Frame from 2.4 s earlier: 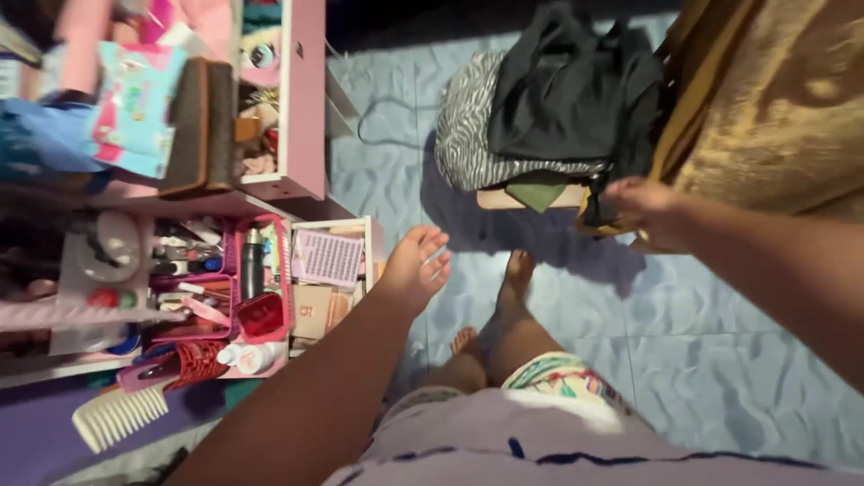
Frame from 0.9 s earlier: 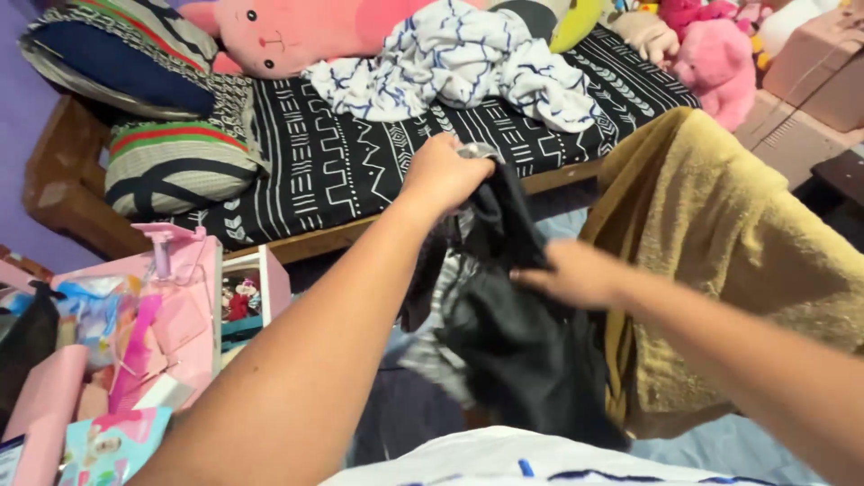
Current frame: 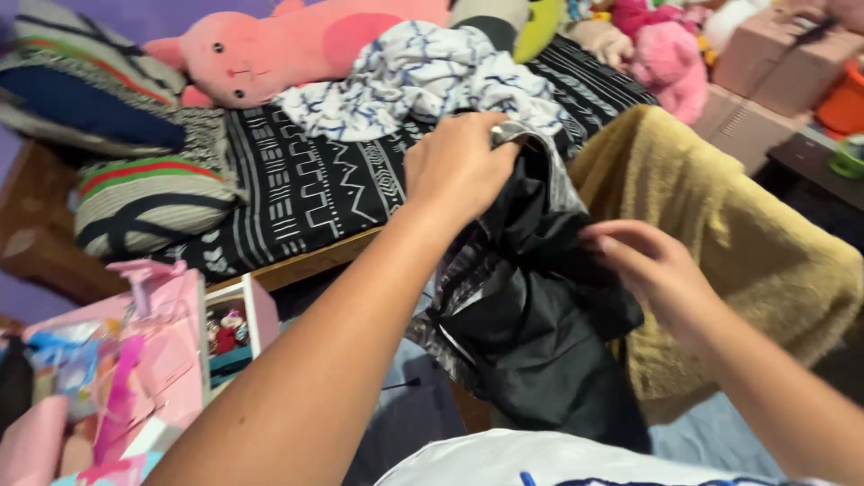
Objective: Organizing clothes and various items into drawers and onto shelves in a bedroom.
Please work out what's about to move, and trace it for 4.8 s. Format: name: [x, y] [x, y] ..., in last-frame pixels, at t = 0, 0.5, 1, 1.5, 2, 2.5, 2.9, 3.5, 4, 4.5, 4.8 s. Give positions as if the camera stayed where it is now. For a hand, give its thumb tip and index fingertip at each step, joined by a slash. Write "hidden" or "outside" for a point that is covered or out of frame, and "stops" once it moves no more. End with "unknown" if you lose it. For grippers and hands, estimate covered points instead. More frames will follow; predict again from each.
gray zebra-print skirt with black lining: [527, 290] [526, 401] [624, 389] [538, 390] [577, 329] [560, 334] [622, 372] [646, 373] [622, 396] [575, 385] [567, 396]
left hand: [512, 143]/[510, 123] [588, 302]/[602, 279] [548, 174]/[554, 170] [706, 210]/[719, 197] [518, 165]/[530, 171] [463, 235]/[468, 226] [523, 181]/[544, 208] [602, 236]/[608, 217] [650, 258]/[643, 236] [590, 264]/[593, 271] [571, 275]/[579, 283]
right hand: [588, 261]/[575, 239] [526, 310]/[519, 302] [752, 354]/[725, 361] [557, 316]/[542, 325] [627, 330]/[614, 320] [700, 280]/[686, 251] [758, 210]/[748, 196] [699, 287]/[692, 254] [665, 237]/[661, 216] [616, 266]/[608, 252] [592, 272]/[602, 260]

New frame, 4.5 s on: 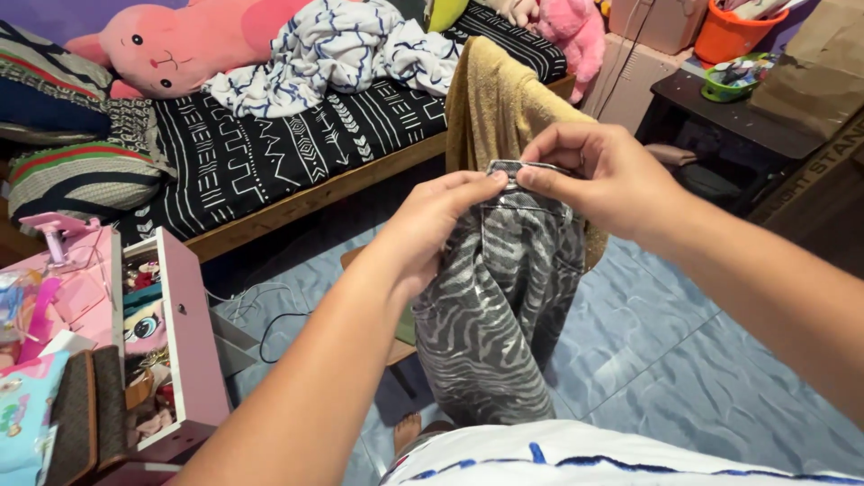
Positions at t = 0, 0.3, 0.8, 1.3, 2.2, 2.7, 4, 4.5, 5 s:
gray zebra-print skirt with black lining: [497, 297] [495, 311] [480, 327] [535, 307] [471, 298] [503, 301] [783, 350] outside outside
left hand: [499, 179]/[506, 187] [491, 198]/[501, 206] [480, 230]/[494, 239] [431, 347]/[396, 324] [329, 225]/[317, 216] [467, 161]/[487, 179] [703, 219]/[732, 152] outside outside
right hand: [525, 180]/[521, 169] [508, 190]/[517, 179] [491, 253]/[488, 237] [553, 231]/[584, 239] [595, 219]/[579, 206] [483, 196]/[496, 196] outside outside outside

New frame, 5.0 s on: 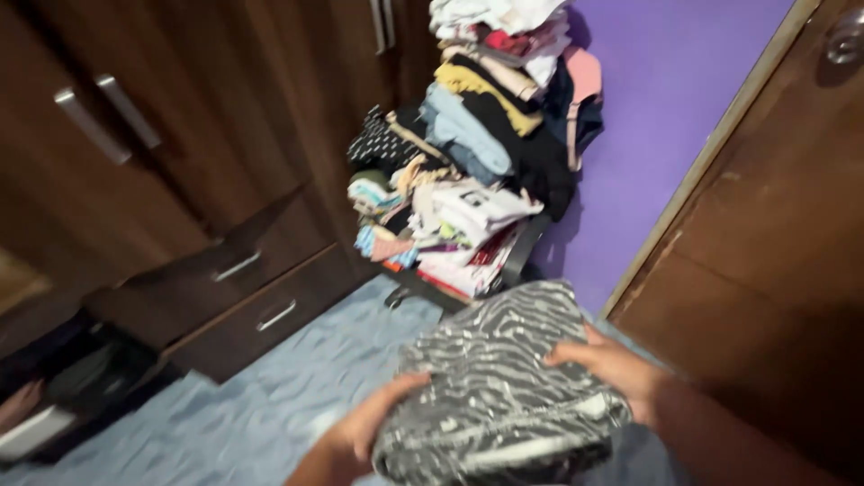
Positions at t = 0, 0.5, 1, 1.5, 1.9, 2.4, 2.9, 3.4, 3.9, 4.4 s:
gray zebra-print skirt with black lining: [502, 385] [487, 98] [514, 31] [514, 36] [521, 51] [521, 51] hidden hidden hidden hidden
left hand: [413, 375]/[441, 388] [422, 33]/[415, 18] outside outside outside [375, 45]/[370, 50] [239, 293]/[222, 296] outside outside outside
right hand: [550, 354]/[561, 326] [517, 55]/[554, 16] [532, 5]/outside outside outside outside [323, 195]/[291, 194] outside outside outside

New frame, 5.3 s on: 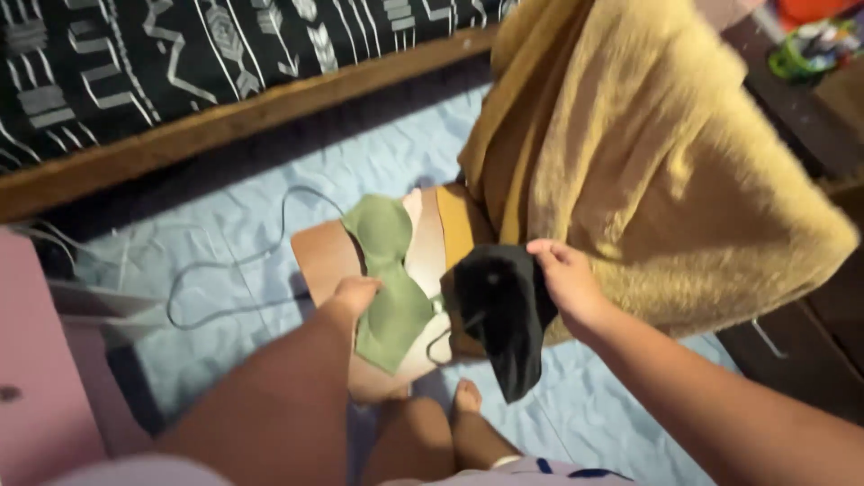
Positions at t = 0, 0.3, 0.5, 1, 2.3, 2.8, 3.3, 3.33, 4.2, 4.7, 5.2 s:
olive green bra: [389, 277] [400, 247] [411, 226] [533, 158] outside outside outside outside outside outside outside
black camisole top: [502, 311] [505, 280] [522, 265] [659, 252] outside outside outside outside outside outside outside
left hand: [382, 284]/[385, 286] [394, 284]/[386, 287] [407, 276]/[389, 282] [534, 193]/[542, 169] outside outside outside outside outside unknown
right hand: [540, 252]/[527, 254] [548, 214]/[535, 217] [564, 197]/[550, 198] [709, 173]/[692, 178] outside outside outside outside outside unknown

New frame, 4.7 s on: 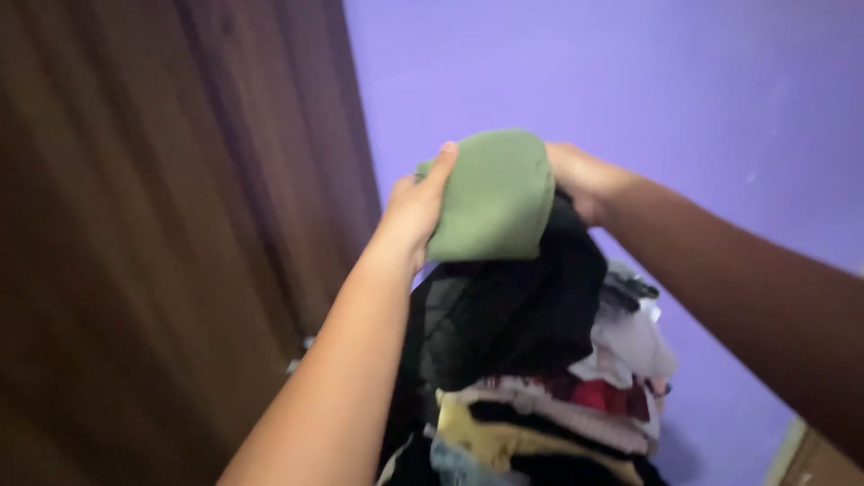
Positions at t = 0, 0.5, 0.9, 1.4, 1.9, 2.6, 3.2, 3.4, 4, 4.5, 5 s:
olive green bra: [489, 196] [519, 223] [530, 245] [490, 213] stops
black camisole top: [513, 308] [543, 303] [615, 288] [819, 321] outside outside outside outside outside outside outside
left hand: [450, 146]/[461, 172] [502, 188]/[488, 185] [517, 219]/[500, 220] [761, 383]/[700, 260] outside outside outside outside outside outside outside
right hand: [505, 145]/[484, 179] [538, 194]/[541, 217] [647, 163]/[636, 188] outside outside outside outside outside outside outside outside

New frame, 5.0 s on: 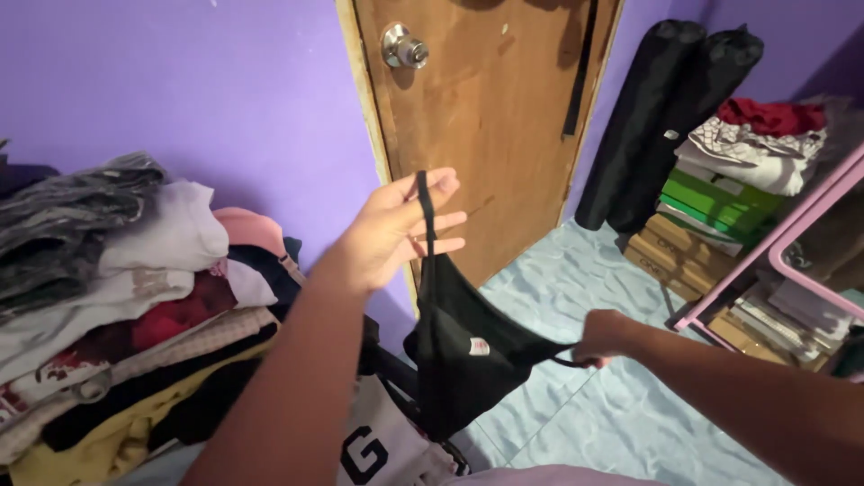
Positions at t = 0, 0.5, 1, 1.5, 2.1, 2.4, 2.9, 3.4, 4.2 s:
black camisole top: [466, 354] [484, 328] [476, 312] [525, 223] [585, 284] [545, 296] [516, 281] [468, 267] [463, 243]
left hand: [441, 185]/[452, 179] [416, 208]/[426, 224] [361, 204]/[362, 214] [280, 96]/[366, 97] [468, 254]/[507, 262] [459, 232]/[489, 246] [499, 219]/[499, 199] [402, 232]/[446, 217] [399, 191]/[410, 209]
right hand: [580, 363]/[599, 364] [573, 216]/[563, 208] [615, 180]/[609, 181] [740, 52]/[701, 71] [637, 250]/[599, 247] [650, 205]/[579, 228] [481, 167]/[466, 193] [538, 216]/[528, 229] [484, 168]/[472, 192]

